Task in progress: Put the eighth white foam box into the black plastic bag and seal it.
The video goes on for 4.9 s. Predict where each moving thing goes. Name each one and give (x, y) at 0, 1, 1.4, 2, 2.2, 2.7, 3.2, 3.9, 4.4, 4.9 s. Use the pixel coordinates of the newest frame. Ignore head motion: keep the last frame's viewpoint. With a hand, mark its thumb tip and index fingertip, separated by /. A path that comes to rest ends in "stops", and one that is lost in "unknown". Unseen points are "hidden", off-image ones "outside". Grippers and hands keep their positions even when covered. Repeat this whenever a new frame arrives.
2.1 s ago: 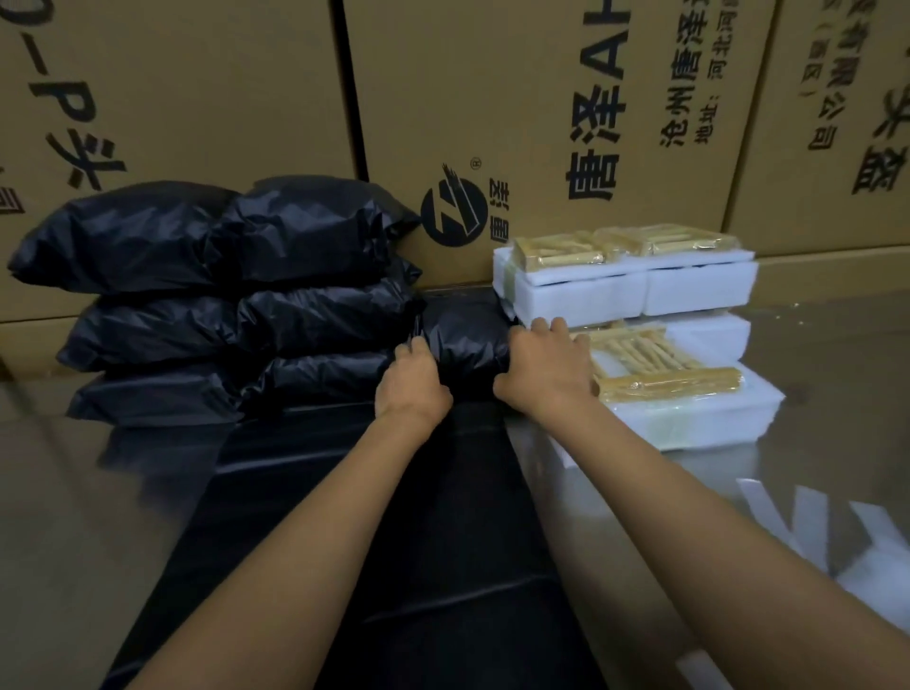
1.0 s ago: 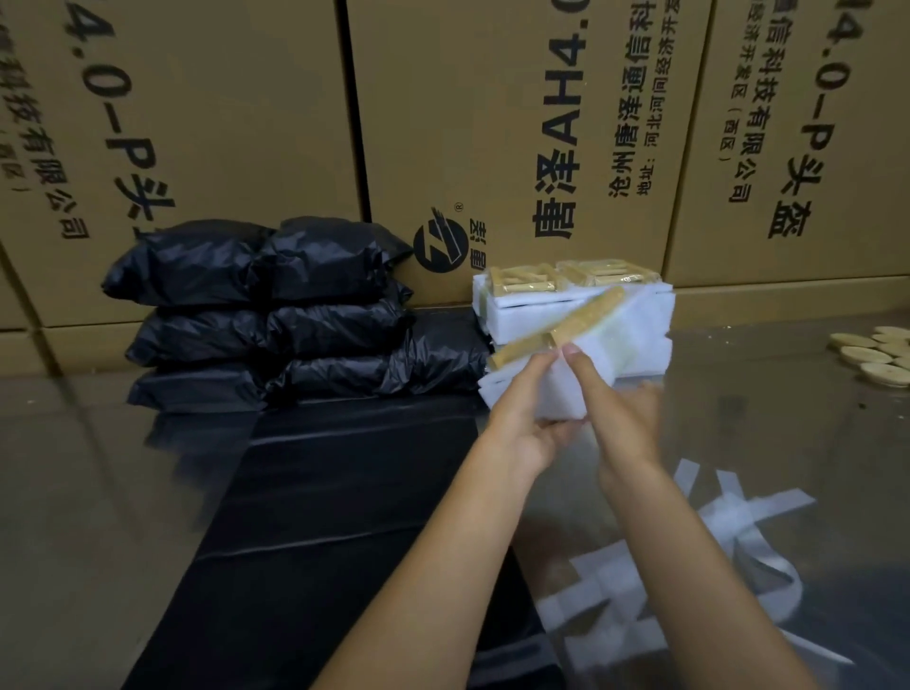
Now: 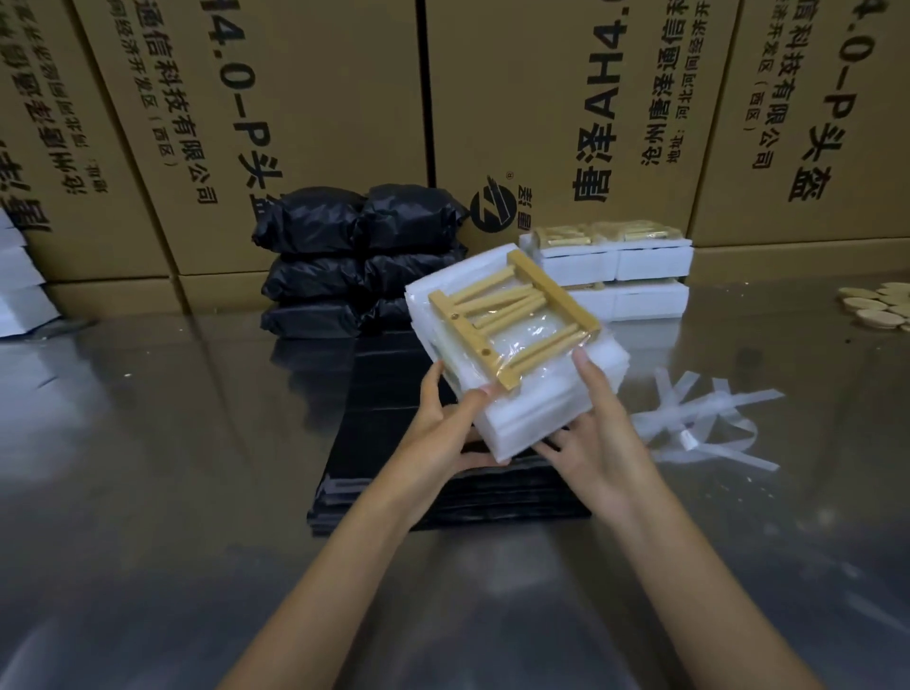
white foam box with wooden frame: (515, 346) (568, 414) (534, 454) (541, 413) (529, 407) (515, 426) (496, 399) (468, 388) (470, 392) hidden
black plastic mailer bag: (387, 420) (410, 424) (428, 355) (415, 366) (411, 364) (407, 373) (478, 351) (458, 347) (462, 360) (464, 384)
left hand: (502, 386)/(459, 346) (357, 421)/(400, 407) (419, 422)/(404, 337) (446, 432)/(468, 352) (440, 428)/(458, 366) (525, 327)/(526, 342) (454, 372)/(428, 332) (364, 376)/(364, 369) (380, 371)/(384, 379) (365, 356)/(372, 381)
right hand: (571, 357)/(551, 352) (663, 382)/(616, 390) (618, 428)/(605, 434) (562, 383)/(552, 394) (534, 378)/(537, 385) (504, 396)/(526, 391) (515, 366)/(495, 375) (477, 364)/(472, 369) (493, 389)/(480, 409) (547, 353)/(537, 376)

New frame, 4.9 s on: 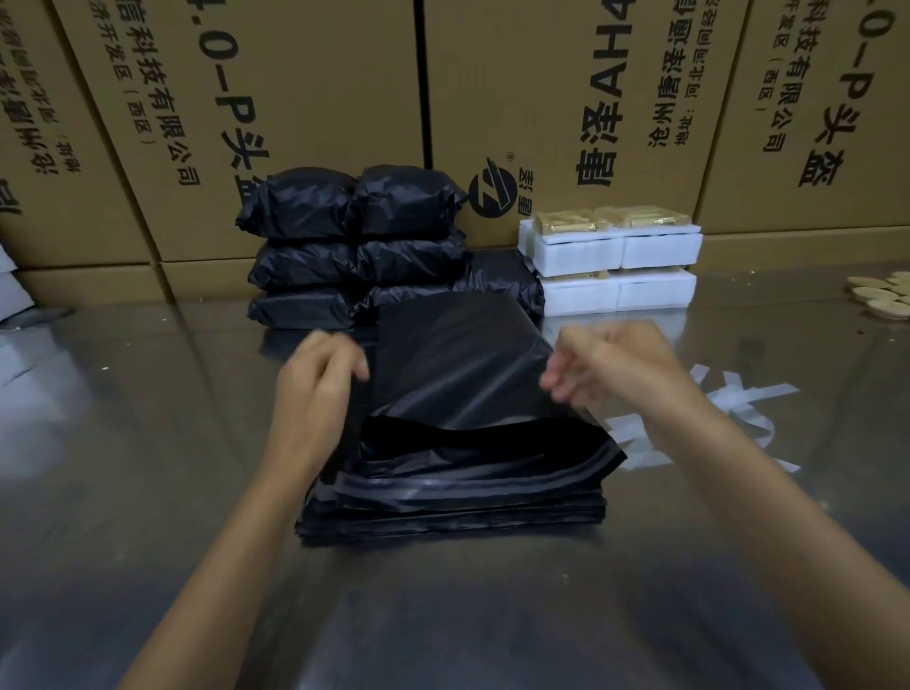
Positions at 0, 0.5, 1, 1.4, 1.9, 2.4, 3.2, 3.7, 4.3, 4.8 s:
black plastic mailer bag: (466, 381) (481, 362) (480, 378) (473, 405) (478, 368) (486, 368) (490, 403) (498, 392) (497, 407) (499, 406)
left hand: (357, 351)/(366, 379) (467, 386)/(426, 361) (455, 410)/(415, 366) (364, 414)/(375, 373) (403, 424)/(424, 380) (379, 368)/(394, 360) (384, 524)/(417, 415) (381, 345)/(397, 372) (415, 392)/(404, 402) (428, 393)/(441, 375)
right hand: (557, 348)/(546, 372) (500, 379)/(525, 372) (529, 390)/(541, 407) (581, 437)/(575, 362) (561, 421)/(547, 394) (609, 377)/(591, 374) (625, 395)/(617, 407) (636, 343)/(624, 366) (563, 370)/(561, 387) (563, 370)/(562, 379)

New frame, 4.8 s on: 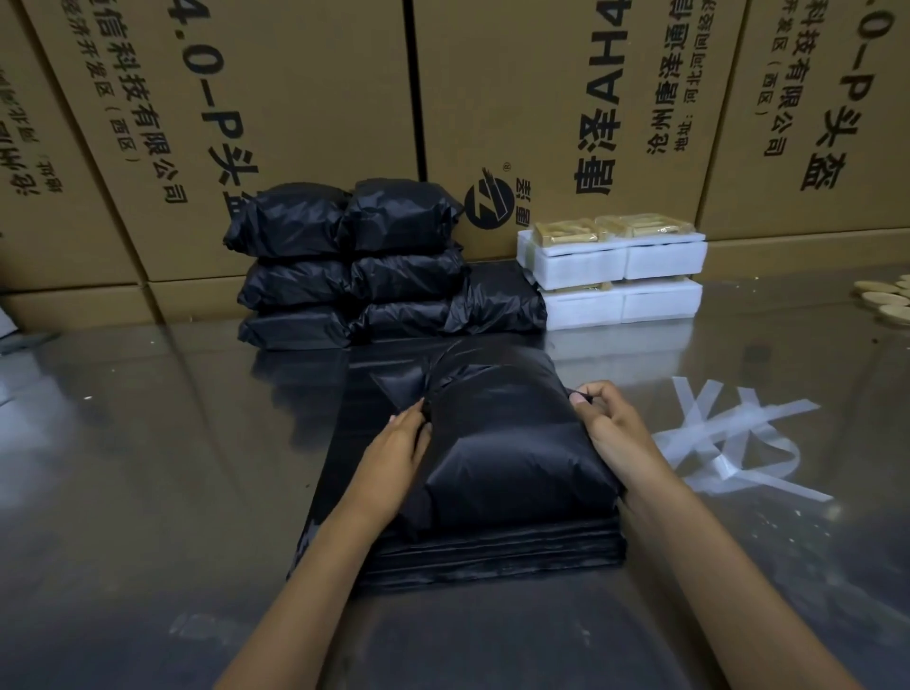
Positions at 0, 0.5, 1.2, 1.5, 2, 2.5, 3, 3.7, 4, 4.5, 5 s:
black plastic mailer bag: (505, 434) (502, 441) (509, 438) (510, 437) (512, 439) (512, 438) (510, 432) (482, 438) stops
translucent adhesive liner strip: hidden hidden hidden hidden hidden hidden hidden (381, 390) (378, 389) (378, 356) (483, 336)
left hand: (429, 422)/(442, 401) (486, 357)/(478, 334) (485, 368)/(482, 343) (481, 373)/(482, 347) (475, 373)/(476, 346) (473, 370)/(474, 345) (433, 363)/(437, 375) (386, 398)/(377, 390) (383, 394)/(357, 379) (385, 391)/(366, 379) (372, 386)/(362, 406)
right hand: (572, 394)/(571, 404) (495, 341)/(478, 317) (494, 364)/(496, 331) (502, 363)/(487, 343) (503, 361)/(490, 349) (505, 360)/(495, 345) (506, 366)/(501, 353) (379, 377)/(372, 381) (383, 385)/(374, 385) (389, 354)/(386, 356) (503, 294)/(502, 291)

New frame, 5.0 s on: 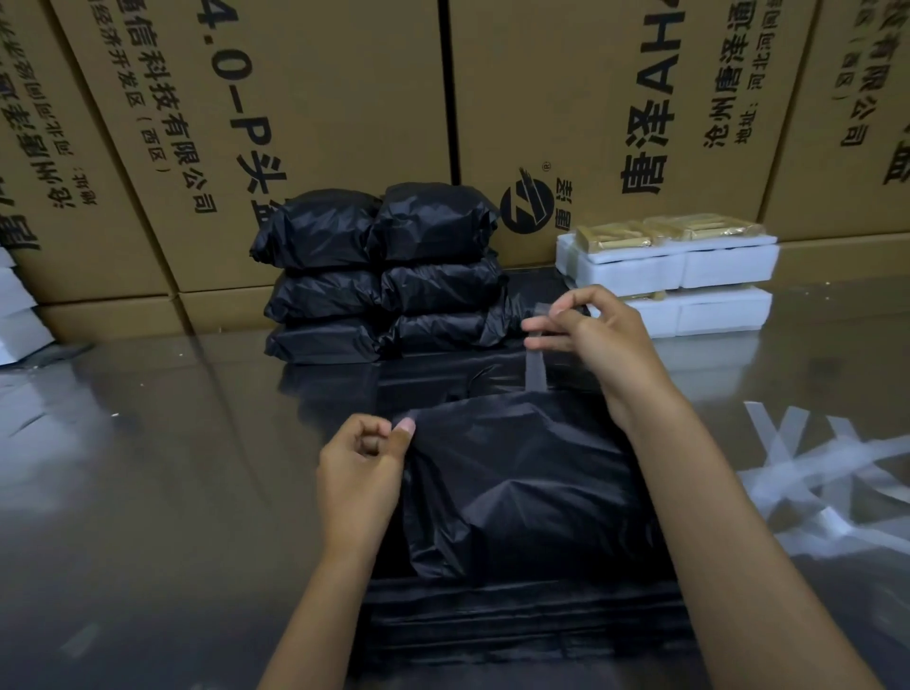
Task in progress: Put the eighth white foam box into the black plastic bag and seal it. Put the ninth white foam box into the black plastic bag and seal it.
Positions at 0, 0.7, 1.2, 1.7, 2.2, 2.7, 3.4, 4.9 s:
black plastic mailer bag: (526, 477) (632, 497) (691, 502) (637, 497) (657, 295) (559, 269) (561, 260) (569, 273)
white foam box with wooden frame: (623, 262) (623, 262) (623, 262) (623, 262) (623, 262) (623, 262) (626, 261) (677, 419)
black plastic mailer bag: hidden hidden hidden hidden (499, 480) (499, 480) (499, 480) (470, 430)
translucent adhesive liner strip: (536, 363) (710, 425) (869, 385) (861, 422) stops
left hand: (406, 417)/(396, 440) (495, 429)/(495, 421) (557, 448)/(514, 388) (553, 430)/(498, 409) (580, 289)/(548, 273) (525, 298)/(514, 239) (539, 279)/(535, 239) (453, 514)/(456, 520)
right hand: (558, 312)/(558, 309) (768, 425)/(762, 419) (834, 436)/(851, 414) (628, 432)/(588, 448) (680, 293)/(672, 283) (557, 262)/(570, 252) (633, 237)/(635, 282) (824, 441)/(743, 430)

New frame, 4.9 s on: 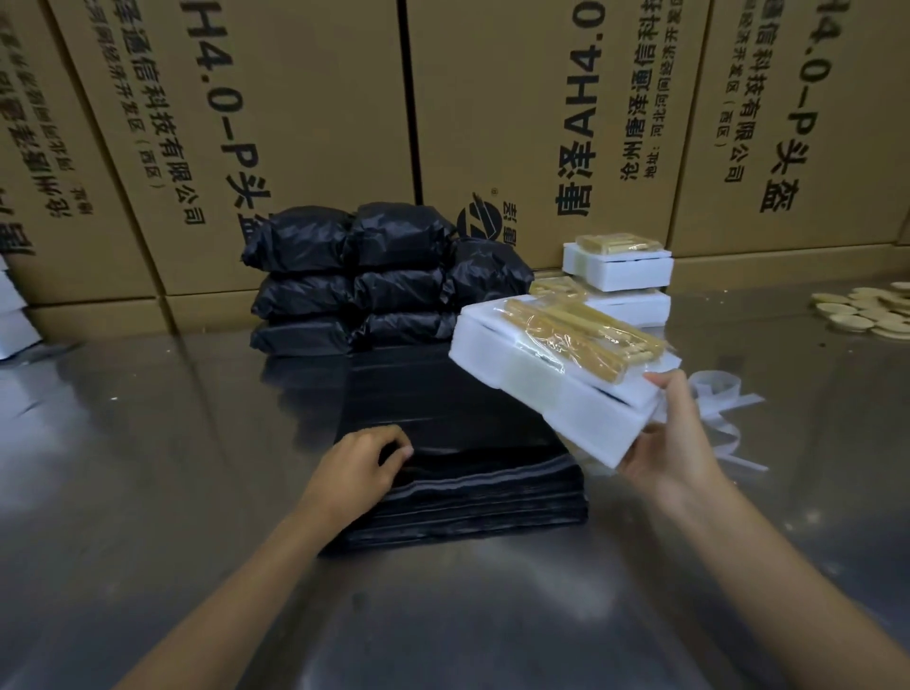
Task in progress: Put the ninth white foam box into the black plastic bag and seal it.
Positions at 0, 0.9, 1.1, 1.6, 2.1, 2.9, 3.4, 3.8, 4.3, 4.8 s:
white foam box with wooden frame: (562, 370) (542, 457) (538, 441) (542, 433) (523, 428) (528, 429) (521, 408) (511, 393) (478, 385) (466, 409)
black plastic mailer bag: (434, 420) (434, 380) (430, 369) (420, 368) (433, 359) (446, 346) (460, 345) (448, 341) (443, 343) (460, 374)
left hand: (408, 447)/(410, 452) (390, 428)/(421, 357) (393, 434)/(435, 379) (433, 419)/(454, 371) (427, 381)/(434, 362) (539, 349)/(557, 348) (440, 384)/(435, 397) (425, 414)/(420, 395) (432, 409)/(404, 400) (385, 425)/(390, 409)
right hand: (641, 374)/(608, 378) (618, 421)/(585, 439) (631, 419)/(587, 420) (559, 428)/(558, 425) (511, 432)/(533, 414) (510, 399)/(514, 403) (519, 396)/(516, 400) (500, 374)/(505, 385) (475, 391)/(477, 421) (495, 408)/(499, 414)

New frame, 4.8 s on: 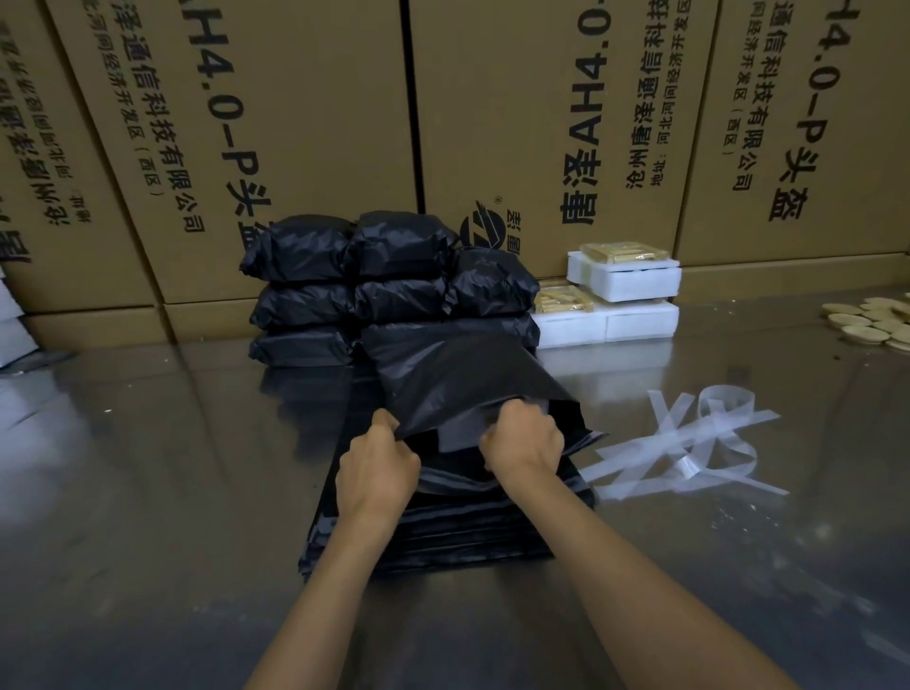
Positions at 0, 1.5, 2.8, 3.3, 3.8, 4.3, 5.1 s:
black plastic mailer bag: (462, 384) (474, 423) (467, 435) (479, 413) (482, 444) (484, 451) (503, 454)
left hand: (385, 444)/(391, 427) (388, 457)/(367, 423) (436, 449)/(451, 452) (473, 438)/(430, 388) (409, 439)/(412, 411) (396, 527)/(426, 493) (381, 390)/(380, 421)
right hand: (500, 425)/(504, 432) (469, 476)/(481, 492) (549, 400)/(552, 428) (506, 443)/(525, 426) (565, 432)/(563, 414) (585, 509)/(563, 433) (618, 391)/(614, 410)

